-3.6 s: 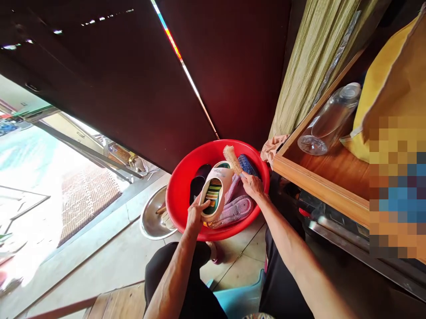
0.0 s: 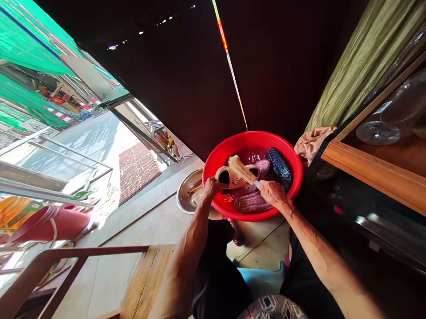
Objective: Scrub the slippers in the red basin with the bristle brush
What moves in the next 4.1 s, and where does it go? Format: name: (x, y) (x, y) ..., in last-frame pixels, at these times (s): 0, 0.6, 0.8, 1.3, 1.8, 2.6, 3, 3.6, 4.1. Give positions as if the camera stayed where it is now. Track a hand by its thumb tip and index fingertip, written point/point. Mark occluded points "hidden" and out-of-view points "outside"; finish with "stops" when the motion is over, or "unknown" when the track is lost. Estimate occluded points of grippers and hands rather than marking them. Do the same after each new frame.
bristle brush with blue handle: (243, 171) (264, 173) (262, 173) (225, 177) (259, 172) (259, 162) (246, 165) (258, 153) (268, 176)
cream slipper with striped insole: (234, 175) (236, 177) (235, 180) (241, 176) (235, 181) (230, 169) (228, 162) (228, 170) hidden
right hand: (260, 187)/(261, 189) (271, 185)/(272, 188) (268, 185)/(270, 189) (246, 192)/(248, 191) (266, 187)/(266, 189) (263, 174)/(263, 185) (258, 181)/(257, 180) (266, 171)/(265, 175) (277, 184)/(279, 189)

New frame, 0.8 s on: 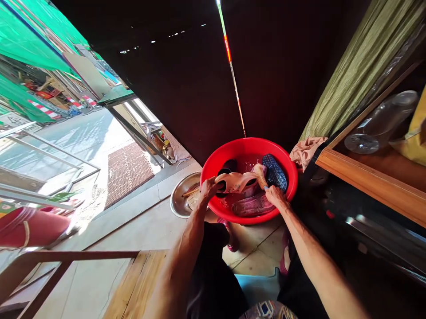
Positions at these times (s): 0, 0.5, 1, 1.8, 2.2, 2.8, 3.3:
bristle brush with blue handle: (262, 177) (227, 179) (258, 176) (259, 167) (247, 169) (258, 158) (267, 181)
cream slipper with striped insole: (235, 183) (241, 179) (235, 184) (231, 171) (229, 165) (229, 173) hidden
left hand: (224, 184)/(222, 186) (223, 181)/(223, 183) (221, 187)/(223, 181) (216, 180)/(217, 180) (224, 176)/(224, 175) (212, 177)/(213, 172) unknown
right hand: (267, 189)/(268, 194) (246, 194)/(248, 194) (265, 191)/(265, 194) (263, 179)/(262, 189) (257, 184)/(257, 184) (265, 175)/(265, 179) (275, 189)/(277, 194)

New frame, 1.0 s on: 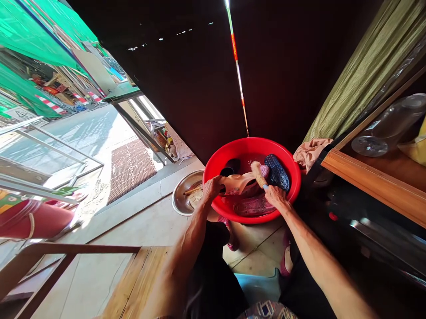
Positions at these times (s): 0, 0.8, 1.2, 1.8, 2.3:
bristle brush with blue handle: (260, 176) (260, 167) (248, 169) (260, 158) (268, 181)
cream slipper with striped insole: (236, 183) (232, 171) (230, 164) (230, 173) hidden
left hand: (222, 186)/(224, 180) (218, 179)/(219, 179) (226, 175)/(225, 175) (213, 176)/(214, 172) unknown
right hand: (266, 191)/(266, 194) (264, 179)/(263, 189) (259, 184)/(258, 184) (267, 175)/(266, 179) (276, 189)/(278, 194)

